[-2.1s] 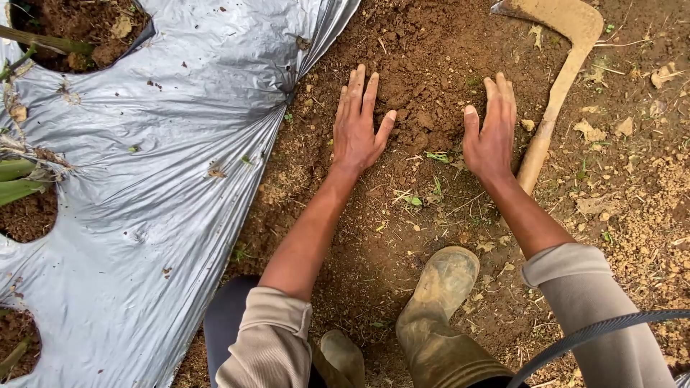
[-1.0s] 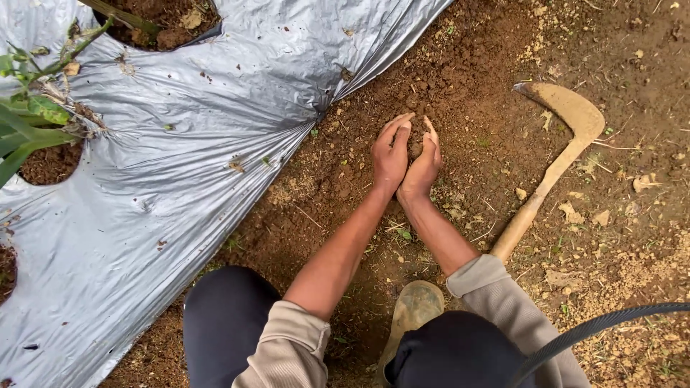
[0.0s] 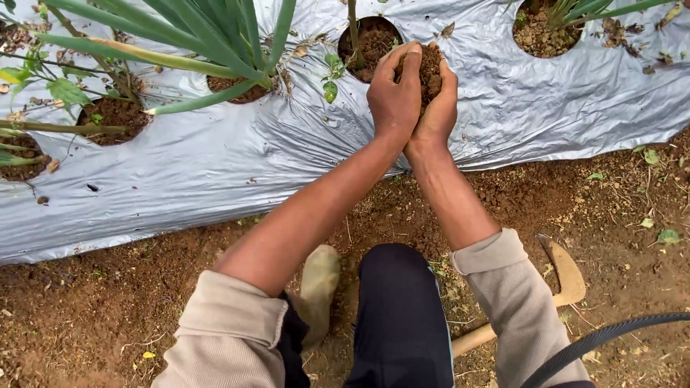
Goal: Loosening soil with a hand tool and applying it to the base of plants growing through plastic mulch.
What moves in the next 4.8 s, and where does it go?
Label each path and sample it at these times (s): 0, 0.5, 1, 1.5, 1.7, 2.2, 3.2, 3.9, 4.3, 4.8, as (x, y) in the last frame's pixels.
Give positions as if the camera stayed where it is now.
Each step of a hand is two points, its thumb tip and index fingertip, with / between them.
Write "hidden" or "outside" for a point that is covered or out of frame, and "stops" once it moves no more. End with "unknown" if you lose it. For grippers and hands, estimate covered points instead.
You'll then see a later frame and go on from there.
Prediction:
handful of brown soil: (427, 73) (413, 34) (369, 31) (378, 53) (375, 47) (377, 50) (374, 42) stops
left hand: (414, 55)/(420, 49) (402, 19)/(408, 10) (400, 86)/(405, 56) (354, 102)/(347, 87) (348, 88)/(352, 77) (359, 98)/(347, 91) (353, 93)/(349, 83) (358, 92)/(361, 80) (346, 82)/(348, 85) (328, 91)/(333, 85)
right hand: (440, 79)/(436, 62) (423, 36)/(413, 17) (398, 20)/outside (382, 92)/(396, 60) (364, 100)/(375, 62) (392, 76)/(395, 63) (370, 80)/(359, 51) (385, 90)/(384, 60) (355, 99)/(368, 60) (385, 83)/(380, 57)

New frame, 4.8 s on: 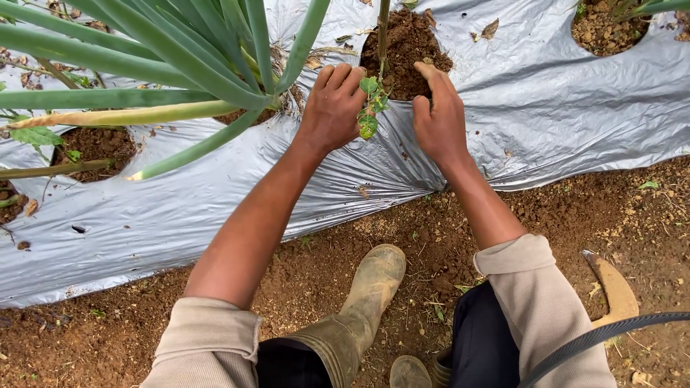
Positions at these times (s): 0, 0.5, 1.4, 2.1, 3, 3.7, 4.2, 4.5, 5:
handful of brown soil: (408, 50) (411, 45) (395, 58) (411, 50) stops
left hand: (349, 105)/(354, 97) (358, 101)/(360, 77) (372, 97)/(364, 50) (387, 118)/(371, 90) (446, 119)/(427, 62) (464, 82)/(420, 27) (467, 111)/(425, 61) (466, 117)/(437, 60) (442, 148)/(424, 94)
right hand: (423, 96)/(416, 63) (400, 35)/(367, 25) (408, 57)/(392, 40) (452, 80)/(456, 66) (460, 83)/(458, 86) (461, 100)/(486, 65) (467, 112)/(485, 67) (475, 121)/(486, 67) (475, 121)/(487, 67)

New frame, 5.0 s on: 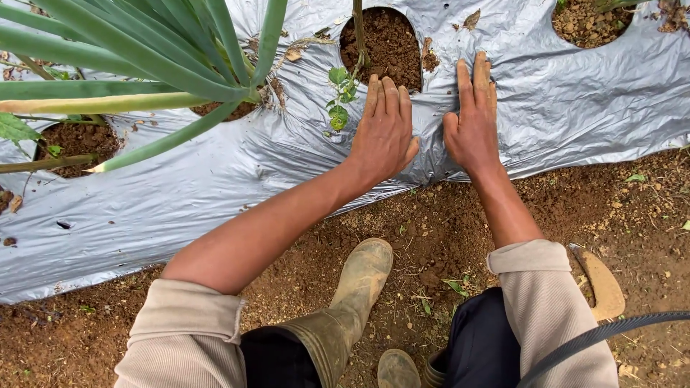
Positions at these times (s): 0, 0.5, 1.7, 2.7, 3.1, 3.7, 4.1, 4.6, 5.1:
left hand: (423, 141)/(404, 87) (415, 132)/(405, 95) (429, 139)/(423, 82) (443, 98)/(446, 45) (441, 115)/(449, 69) (438, 116)/(417, 53) (467, 154)/(478, 103) (520, 194)/(549, 167) (539, 226)/(561, 204)
right hand: (455, 114)/(465, 59) (454, 113)/(464, 58) (450, 116)/(463, 58) (446, 111)/(439, 98) (500, 96)/(490, 79) (475, 115)/(465, 97) (503, 123)/(495, 107) (595, 215)/(596, 223) (571, 319)/(573, 341)

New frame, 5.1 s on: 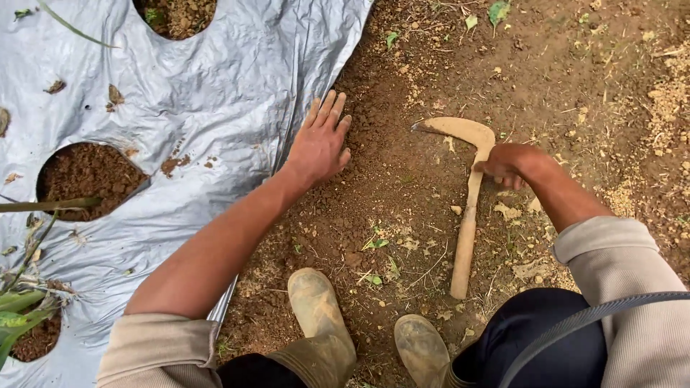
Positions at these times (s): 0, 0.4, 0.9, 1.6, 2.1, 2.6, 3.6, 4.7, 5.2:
sickle with wooden handle: (473, 192) (473, 190) (514, 153) (459, 127) (443, 163) (446, 130) (437, 142) (436, 170) (449, 118)
left hand: (348, 154)/(349, 121) (376, 131)/(376, 97) (362, 139)/(369, 101) (361, 129)/(363, 95) (358, 129)/(360, 101) (358, 127)/(360, 95) (359, 128)/(361, 99) stops
right hand: (475, 171)/(497, 183) (463, 212)/(470, 224) (509, 156)/(504, 163) (450, 138)/(449, 138) (440, 176)/(438, 177) (437, 140)/(434, 139) (430, 151)/(429, 151) (433, 182)/(433, 183) (439, 126)/(441, 124)

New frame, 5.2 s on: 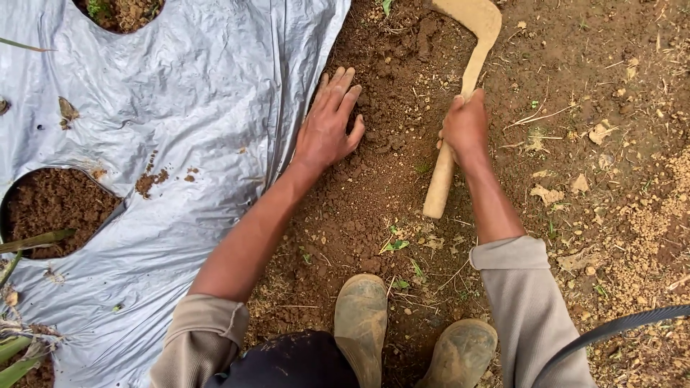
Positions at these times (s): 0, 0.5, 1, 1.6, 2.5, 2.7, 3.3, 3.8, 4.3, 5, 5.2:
sickle with wooden handle: (468, 89) (470, 129) (431, 114) (473, 81) (467, 128) (503, 94) (481, 80) (518, 84) (511, 92) (517, 88) (466, 129)
left hand: (363, 118)/(362, 82) (359, 116)/(361, 85) (359, 118)/(358, 79) (361, 117)/(360, 80) (359, 114)/(354, 71) (359, 115)/(357, 74) (357, 116)/(358, 83) (373, 96)/(378, 81) (407, 47)/(405, 13) (393, 105)/(397, 75) (393, 98)/(396, 68)
right hand: (456, 101)/(458, 98) (466, 142)/(463, 144) (425, 131)/(423, 127) (464, 91)/(462, 91) (463, 142)/(462, 146) (493, 110)/(491, 112) (476, 102)/(473, 97) (508, 101)/(507, 100) (502, 108)/(500, 108) (503, 107)/(501, 102) (463, 142)/(461, 141)

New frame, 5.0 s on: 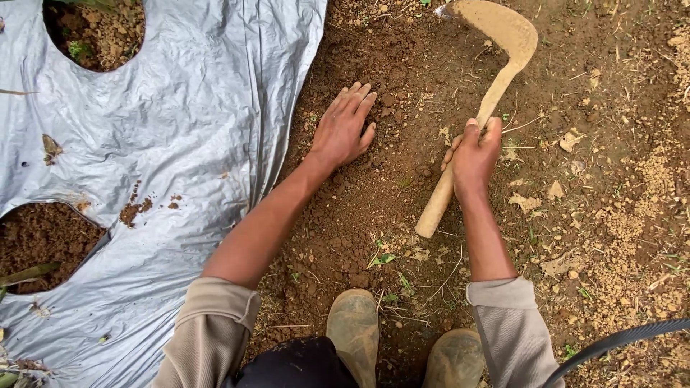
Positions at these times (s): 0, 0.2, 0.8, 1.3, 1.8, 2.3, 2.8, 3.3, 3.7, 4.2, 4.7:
sickle with wooden handle: (488, 105) (444, 145) (427, 129) (500, 119) (443, 178) (418, 148) (501, 126) (494, 115) stops
handful of brown soil: hidden hidden hidden hidden (381, 116) (381, 116) (381, 116) (381, 116) (367, 114) (374, 115) (426, 66)
left hand: (372, 126)/(374, 97) (372, 119)/(373, 91) (353, 107)/(348, 81) (340, 104)/(333, 80) (341, 104)/(334, 79) (339, 103)/(332, 77) (344, 105)/(336, 81) (381, 150)/(350, 112) (371, 123)/(346, 96) (351, 106)/(362, 89) (403, 43)/(423, 27)
right hand: (474, 124)/(472, 120) (440, 158)/(439, 156) (421, 145)/(420, 146) (493, 136)/(488, 136) (439, 193)/(439, 191) (409, 161)/(408, 164) (495, 140)/(492, 141) (400, 90)/(404, 61) (376, 103)/(367, 86) (388, 101)/(382, 87) (445, 51)/(441, 39)

